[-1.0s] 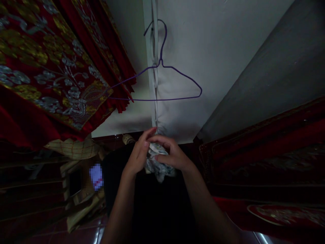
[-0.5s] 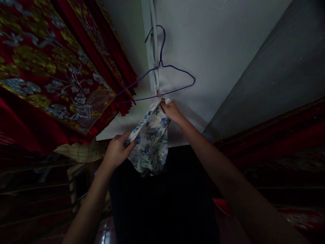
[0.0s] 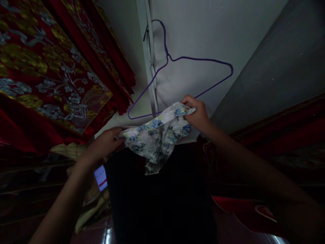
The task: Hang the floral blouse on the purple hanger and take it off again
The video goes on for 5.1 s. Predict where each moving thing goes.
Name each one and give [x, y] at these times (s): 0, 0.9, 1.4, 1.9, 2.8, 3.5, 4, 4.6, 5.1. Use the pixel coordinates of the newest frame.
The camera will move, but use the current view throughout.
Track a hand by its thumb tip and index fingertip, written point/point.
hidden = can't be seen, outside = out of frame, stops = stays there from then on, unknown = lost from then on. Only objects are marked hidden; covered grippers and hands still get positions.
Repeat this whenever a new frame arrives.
white blue floral blouse: [157, 137] [164, 127] [166, 121] [161, 117] [186, 102] [96, 167] [149, 119] [156, 127] [138, 119]
purple wire hanger: [170, 76] [163, 73] [155, 69] [153, 67] [163, 39] [83, 113] [137, 44] [142, 74] [142, 74]
left hand: [123, 135]/[126, 132] [124, 98]/[135, 93] [120, 90]/[124, 85] [115, 91]/[115, 97] [142, 79]/[141, 69] [134, 111]/[124, 118] unknown
right hand: [180, 112]/[181, 109] [207, 96]/[222, 75] [215, 85]/[213, 89] [217, 81]/[195, 87] [323, 72]/[276, 58] [168, 111]/[169, 117] [213, 34]/[207, 52] [226, 87]/[212, 91] [159, 136]/[157, 140]

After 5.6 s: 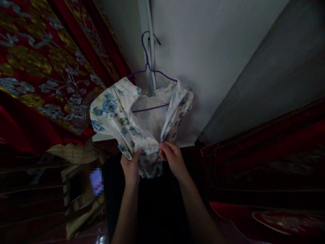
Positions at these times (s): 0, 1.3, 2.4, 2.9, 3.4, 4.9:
white blue floral blouse: [142, 129] [146, 119] [153, 121] [167, 122] [170, 129] [151, 135]
purple wire hanger: [149, 80] [149, 80] [149, 80] [149, 80] [149, 80] [157, 80]
left hand: [139, 149]/[131, 144] [159, 147]/[160, 149] [92, 119]/[95, 120] [141, 140]/[140, 141] [162, 147]/[164, 151] [114, 132]/[114, 132]
right hand: [159, 142]/[161, 155] [154, 77]/[153, 89] [153, 148]/[156, 160] [164, 149]/[165, 159] unknown

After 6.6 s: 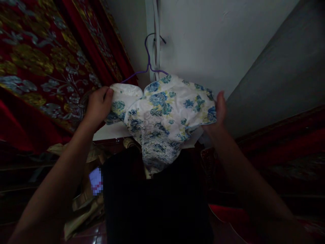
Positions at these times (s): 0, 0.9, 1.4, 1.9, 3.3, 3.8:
white blue floral blouse: [162, 119] [151, 144] [115, 180] [153, 124] [145, 126] [154, 122]
purple wire hanger: [149, 72] [121, 96] [121, 123] [172, 75] [155, 83] [155, 83]
left hand: [110, 90]/[113, 97] [123, 99]/[128, 96] [152, 112]/[147, 121] [116, 123]/[131, 126] [144, 151]/[127, 141] [161, 151]/[163, 154]
right hand: [224, 83]/[200, 90] [166, 107]/[170, 105] [148, 138]/[149, 108] [183, 101]/[200, 85] [158, 145]/[160, 156] [168, 125]/[165, 134]

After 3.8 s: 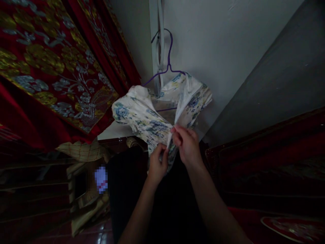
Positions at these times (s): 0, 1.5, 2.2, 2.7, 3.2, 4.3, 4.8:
white blue floral blouse: [160, 121] [169, 122] [168, 150] [166, 170] [157, 147] [173, 126] [173, 120]
purple wire hanger: [167, 78] [167, 78] [167, 78] [167, 78] [167, 78] [173, 75] [162, 69]
left hand: [167, 149]/[169, 153] [121, 131]/[123, 133] [151, 143]/[154, 148] [159, 145]/[167, 142] [141, 148]/[141, 153] [131, 90]/[135, 90] [139, 80]/[139, 75]
right hand: [175, 123]/[171, 132] [163, 148]/[162, 161] [170, 143]/[169, 147] [163, 165]/[163, 161] [163, 101]/[160, 108] [219, 100]/[225, 87] unknown

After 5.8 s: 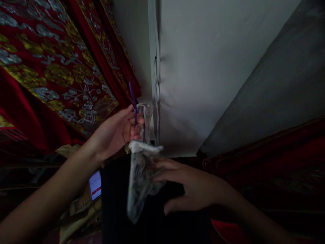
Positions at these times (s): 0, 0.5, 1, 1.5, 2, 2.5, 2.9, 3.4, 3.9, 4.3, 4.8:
white blue floral blouse: [141, 169] [140, 153] [156, 127] [160, 130] [157, 127] [160, 128] [157, 135] [156, 136] [170, 130] [160, 130] [143, 145]
purple wire hanger: [136, 119] [118, 124] [155, 93] stops
left hand: [137, 104]/[147, 123] [119, 120]/[119, 121] [152, 132]/[153, 120] [160, 150]/[163, 154] [160, 147]/[155, 138] [167, 91]/[155, 87] [162, 106]/[154, 99] [160, 114]/[154, 107] [162, 131]/[160, 132] [146, 124]/[146, 125] [130, 140]/[122, 128]
right hand: [164, 204]/[149, 177] [179, 121]/[176, 130] unknown

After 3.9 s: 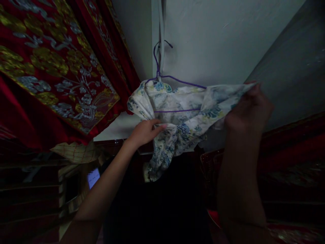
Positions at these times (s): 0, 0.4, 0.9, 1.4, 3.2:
white blue floral blouse: [173, 125] [161, 126] [144, 142] [143, 156] [168, 144]
left hand: [165, 127]/[162, 128] [148, 119]/[147, 121] [131, 136]/[122, 124] [155, 166]/[162, 153] [132, 151]/[133, 154]
right hand: [245, 86]/[247, 88] [201, 133]/[209, 132] [174, 145]/[174, 143] [155, 137]/[144, 155] unknown

